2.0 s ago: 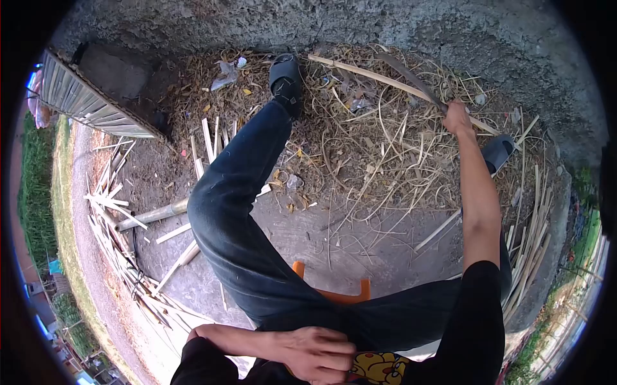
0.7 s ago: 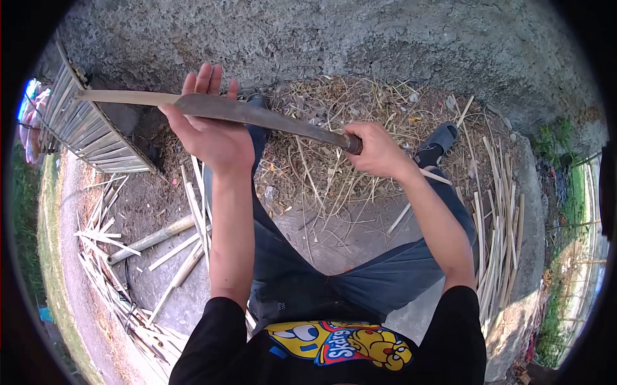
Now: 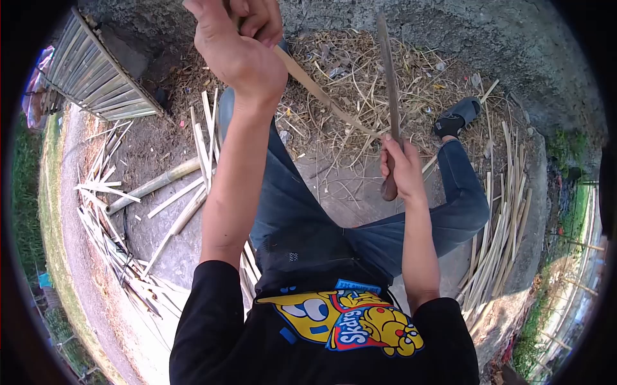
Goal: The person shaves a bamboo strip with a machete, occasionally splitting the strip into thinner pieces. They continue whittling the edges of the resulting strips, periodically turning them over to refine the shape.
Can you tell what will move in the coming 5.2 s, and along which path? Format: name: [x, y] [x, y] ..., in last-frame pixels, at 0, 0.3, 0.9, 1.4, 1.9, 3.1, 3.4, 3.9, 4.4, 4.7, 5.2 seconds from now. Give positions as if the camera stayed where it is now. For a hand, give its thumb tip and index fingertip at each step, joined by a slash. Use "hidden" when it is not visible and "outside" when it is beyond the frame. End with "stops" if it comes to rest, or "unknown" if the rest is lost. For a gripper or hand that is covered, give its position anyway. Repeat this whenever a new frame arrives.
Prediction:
machete with wooden handle: [393, 108] [362, 120] [398, 103] [435, 111] [410, 109] [382, 115] [365, 135] [349, 142] [378, 86] [365, 110] [327, 126]
long flat bamboo strip: [294, 69] [333, 35] [375, 85] [407, 51] [426, 66] [386, 44] [390, 51] [367, 56] [307, 31] [331, 43] outside
left hand: [169, 4]/[226, 17] outside outside/[331, 10] outside/[355, 1] outside/[396, 13] unknown
right hand: [388, 133]/[383, 146] [370, 147]/[358, 167] [410, 148]/[383, 173] [426, 159]/[403, 180] [416, 172]/[399, 196] [399, 160]/[383, 191] [391, 168]/[375, 196] [375, 181]/[363, 204] [408, 164]/[375, 197] [388, 168]/[366, 193] [369, 175]/[359, 203]

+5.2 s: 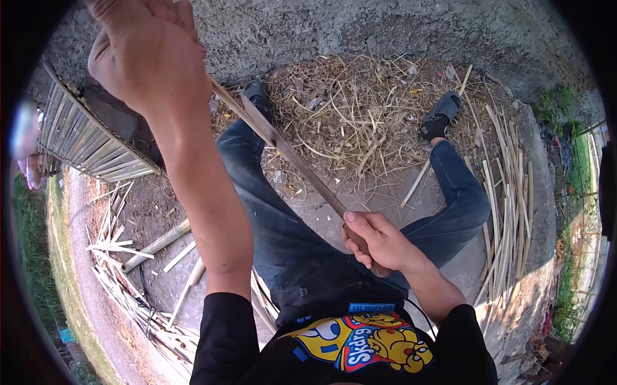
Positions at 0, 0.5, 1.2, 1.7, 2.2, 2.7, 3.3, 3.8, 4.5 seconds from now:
machete with wooden handle: [306, 171] [395, 137] [401, 120] [434, 109] [345, 143] [320, 158] [280, 136] [283, 128] [380, 110]
long flat bamboo strip: [220, 91] [320, 74] [329, 84] [306, 81] [241, 99] [260, 74] [203, 140] [216, 161] [189, 169]
right hand: [352, 209]/[350, 234] [413, 189]/[393, 213] [391, 185]/[373, 212] [432, 158]/[397, 188] [355, 170]/[349, 197] [323, 169]/[323, 180] [314, 172]/[321, 183] [329, 157]/[338, 162] [378, 135]/[362, 153]

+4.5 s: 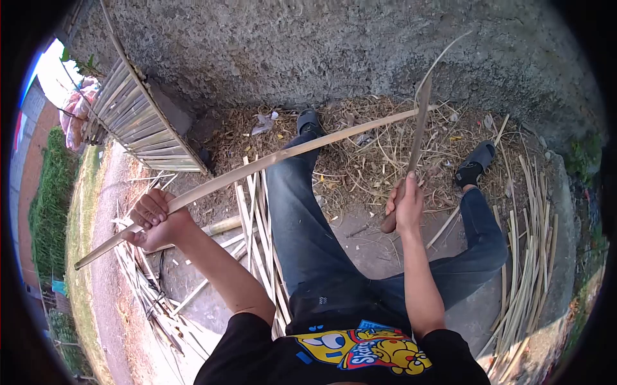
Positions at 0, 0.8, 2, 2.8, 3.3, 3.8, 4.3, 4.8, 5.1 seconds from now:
machete with wooden handle: [416, 149] [271, 169] [378, 160] [443, 124] [524, 63] [359, 14] [359, 36] [286, 192] [309, 146]
long flat bamboo strip: [251, 168] [265, 194] [251, 220] [366, 126] [499, 54] [357, 68] [291, 96] [309, 192] [314, 195]
left hand: [121, 230]/[146, 227] [143, 246]/[183, 228] [93, 321]/[111, 312] [188, 162]/[221, 139] [393, 89]/[392, 81] [348, 67]/[366, 37] [257, 126]/[244, 131] [304, 199]/[304, 212] [302, 207]/[300, 223]
right hand: [412, 171]/[397, 185] [317, 207]/[335, 208] [388, 187]/[394, 200] [421, 119]/[410, 120] [470, 52]/[478, 59] [368, 97]/[381, 89] [367, 106]/[387, 93] [324, 214]/[342, 204] [346, 178]/[363, 173]

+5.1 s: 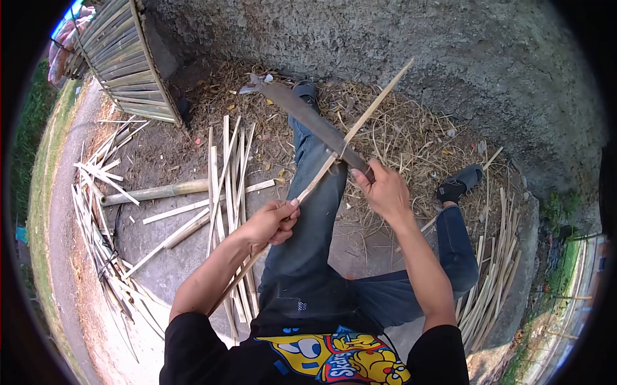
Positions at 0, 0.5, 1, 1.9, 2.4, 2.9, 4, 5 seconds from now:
machete with wooden handle: [318, 125] [407, 110] [323, 174] [479, 176] [340, 143] [352, 135] [428, 114] [303, 179]
long flat bamboo strip: [313, 184] [307, 195] [317, 195] [264, 191] [332, 190] [319, 201] [316, 209] [336, 194]
left hand: [296, 195]/[291, 214] [260, 232]/[250, 251] [276, 220]/[262, 240] [206, 237]/[193, 255] [313, 196]/[302, 219] [294, 216]/[279, 237] [269, 242]/[256, 263] [310, 211]/[296, 235]
right hand: [352, 173]/[369, 171] [406, 142]/[410, 154] [373, 189]/[387, 187] [479, 169]/[469, 181] [362, 201]/[368, 202] [367, 186]/[378, 186] [426, 142]/[427, 155] [347, 217]/[361, 206]

